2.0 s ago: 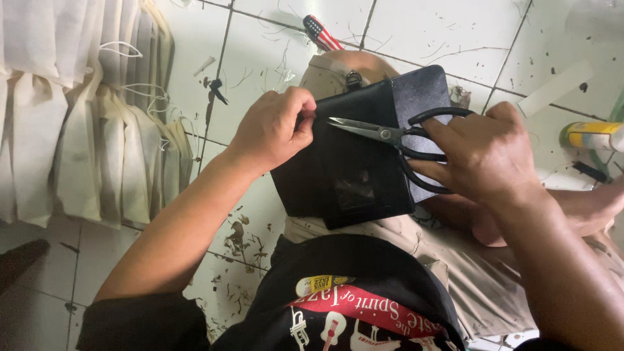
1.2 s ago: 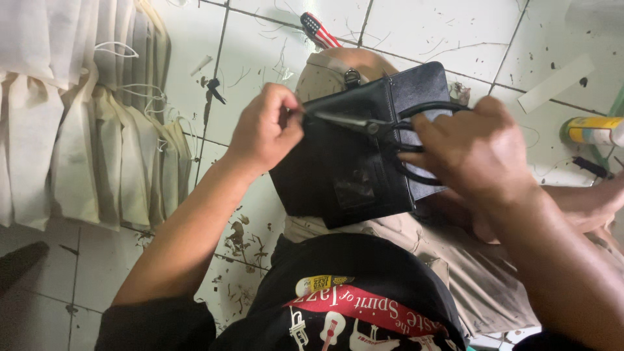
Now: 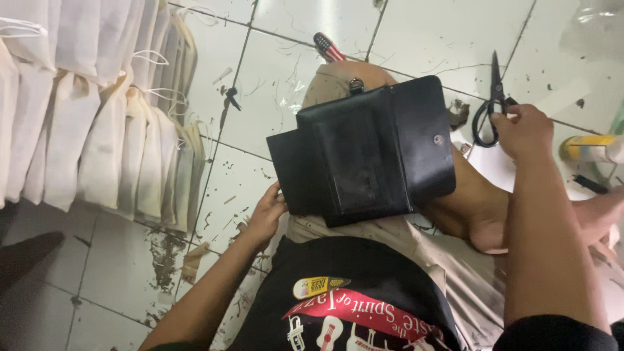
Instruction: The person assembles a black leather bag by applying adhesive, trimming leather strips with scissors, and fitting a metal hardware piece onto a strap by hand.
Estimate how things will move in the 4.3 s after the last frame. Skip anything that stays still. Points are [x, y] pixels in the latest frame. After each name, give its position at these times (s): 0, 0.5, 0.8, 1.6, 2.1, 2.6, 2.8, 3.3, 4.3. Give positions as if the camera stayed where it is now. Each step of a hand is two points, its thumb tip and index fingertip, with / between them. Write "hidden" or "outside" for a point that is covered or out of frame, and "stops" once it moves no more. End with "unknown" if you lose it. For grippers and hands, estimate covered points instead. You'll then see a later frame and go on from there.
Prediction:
black leather flap pouch: [363, 154] [362, 152] [382, 146] [360, 148] [365, 152] [369, 148] [370, 148] [389, 132] [374, 174]
left hand: [290, 209]/[292, 182] [280, 179]/[285, 178] [321, 173]/[331, 158] [361, 177]/[305, 113] [379, 184]/[366, 171] [386, 188]/[372, 177] [389, 186]/[375, 176] [385, 197]/[385, 160] [288, 139]/[296, 140]
right hand: [495, 118]/[510, 118] [453, 144]/[455, 141] [447, 149]/[444, 146] [379, 187]/[385, 168] [390, 182]/[389, 170] [392, 179]/[394, 163] [396, 180]/[397, 165] [405, 193]/[413, 168] [443, 178]/[443, 178]

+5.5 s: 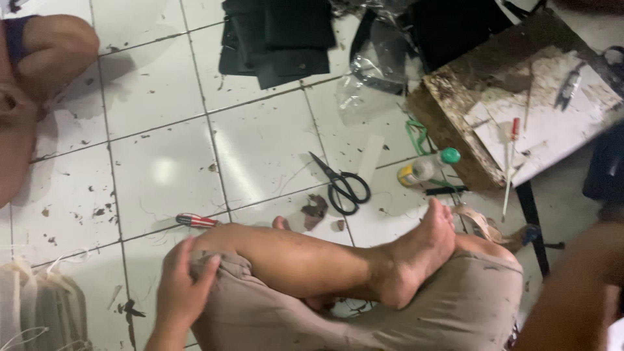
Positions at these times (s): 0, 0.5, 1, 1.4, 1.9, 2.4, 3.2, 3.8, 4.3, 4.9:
black leather flap pouch: [295, 23] [295, 23] [292, 24] [247, 98] [240, 238] [229, 304] [226, 302] [243, 310] [244, 317] [245, 334]
left hand: [263, 242]/[214, 244] [243, 232]/[232, 222] unknown

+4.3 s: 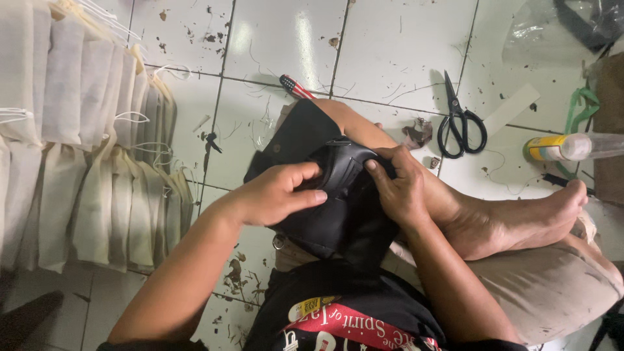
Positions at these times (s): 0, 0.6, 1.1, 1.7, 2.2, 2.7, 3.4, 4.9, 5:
black leather flap pouch: [331, 190] [325, 205] [304, 213] [304, 211] [322, 208] [322, 208] [309, 205] [345, 204] [339, 202]
left hand: [319, 199]/[323, 197] [352, 220]/[353, 223] [310, 221]/[326, 222] [278, 217]/[290, 217] [247, 158]/[249, 134] [318, 199]/[321, 148] [275, 164]/[280, 162] [314, 241]/[321, 210] [309, 243]/[321, 213]
right hand: [370, 166]/[374, 157] [368, 176]/[362, 165] [406, 172]/[410, 159] [408, 176]/[414, 187] [417, 131]/[420, 132] [332, 179]/[333, 150] [319, 223]/[322, 214] [363, 236]/[367, 229] [351, 257]/[336, 235]

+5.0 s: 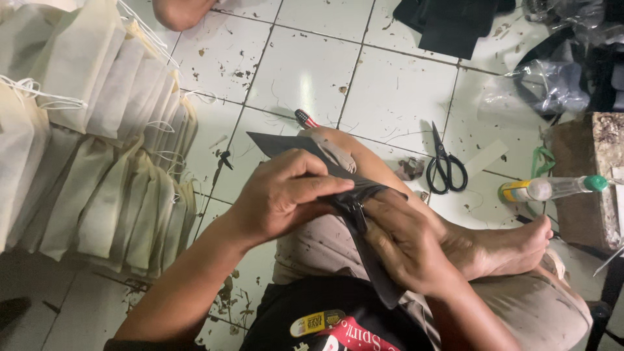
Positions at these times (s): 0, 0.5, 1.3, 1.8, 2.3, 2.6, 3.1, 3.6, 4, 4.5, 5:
black leather flap pouch: [349, 205] [319, 279] [322, 211] [351, 241] [351, 278] [359, 273] [373, 272] [381, 278] [386, 282] [387, 281] [391, 284]
screwdriver with American flag handle: [306, 120] [306, 120] [323, 121] [452, 152] [397, 254] [380, 249] hidden hidden hidden hidden hidden
left hand: [337, 212]/[350, 186] [256, 239]/[271, 217] [277, 162]/[281, 141] [296, 197]/[309, 200] [339, 252]/[344, 282] [342, 253]/[355, 244] [371, 270]/[385, 245] [379, 272]/[393, 250] [377, 268]/[390, 251] [376, 266]/[389, 245] [382, 264]/[392, 251]
right hand: [368, 228]/[355, 214] [366, 149]/[360, 152] [344, 131]/[347, 131] [455, 145]/[449, 150] [412, 288]/[401, 266] [400, 277]/[387, 254] [405, 267]/[400, 265] [409, 273]/[408, 277] [415, 274]/[416, 284] [414, 275]/[409, 280] [414, 274]/[410, 279]

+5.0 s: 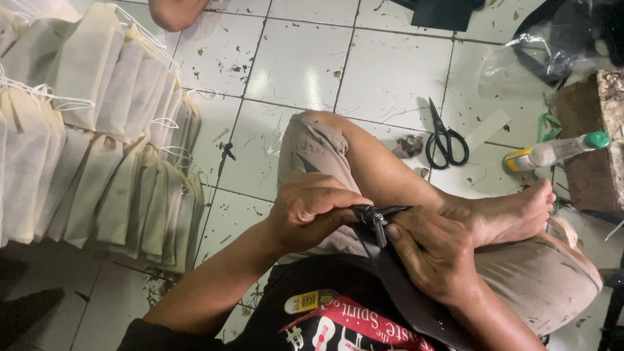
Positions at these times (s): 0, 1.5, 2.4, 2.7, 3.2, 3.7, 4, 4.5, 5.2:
black leather flap pouch: [385, 252] [392, 260] [390, 253] [384, 250] [391, 253] [394, 242] [398, 236] [408, 228] [407, 234]
screwdriver with American flag handle: hidden [414, 233] [407, 235] [408, 231] [408, 232] [407, 222] [424, 225] [430, 216] [429, 220]
left hand: [358, 219]/[369, 208] [365, 232]/[376, 208] [365, 228]/[374, 207] [365, 226]/[374, 210] [364, 226]/[374, 207] [368, 208]/[378, 195] [375, 205]/[385, 190] [384, 194]/[395, 179] [383, 195]/[395, 184]
right hand: [395, 231]/[394, 238] [410, 247]/[415, 246] [403, 249]/[406, 244] [397, 247]/[412, 245] [406, 246]/[430, 261] [404, 234]/[416, 236] [413, 232]/[420, 237] [422, 224]/[423, 219] [422, 230]/[426, 225]

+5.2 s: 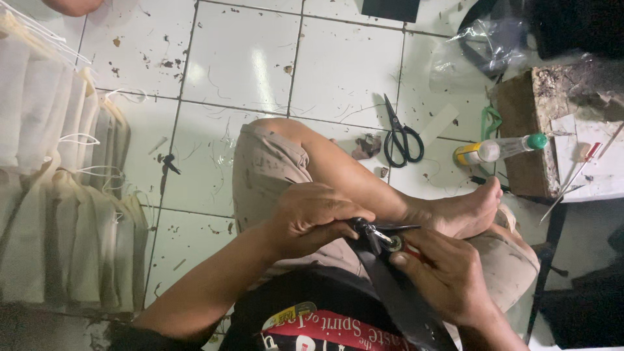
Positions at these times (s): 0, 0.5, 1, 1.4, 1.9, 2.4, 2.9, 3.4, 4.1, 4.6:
black leather flap pouch: [385, 271] [386, 269] [383, 267] [384, 266] [382, 266] [385, 271] [382, 267] [377, 267] [172, 78] [263, 93]
screwdriver with American flag handle: [404, 247] [399, 244] [400, 242] [405, 243] [395, 249] [393, 248] [398, 247] [393, 246] [300, 254] [299, 285]
left hand: [360, 237]/[371, 222] [356, 236]/[369, 217] [356, 239]/[368, 223] [360, 241]/[374, 223] [354, 243]/[368, 224] [355, 244]/[368, 228] [351, 245]/[366, 224] [349, 249]/[357, 229] [129, 110]/[136, 104] [244, 153]/[242, 125]
right hand: [398, 260]/[400, 251] [398, 258]/[404, 266] [392, 255]/[405, 245] [396, 247]/[411, 231] [404, 263]/[394, 250] [397, 263]/[395, 248] [391, 261]/[397, 241] [389, 261]/[393, 239] [304, 264]/[300, 243] [269, 200]/[284, 143]

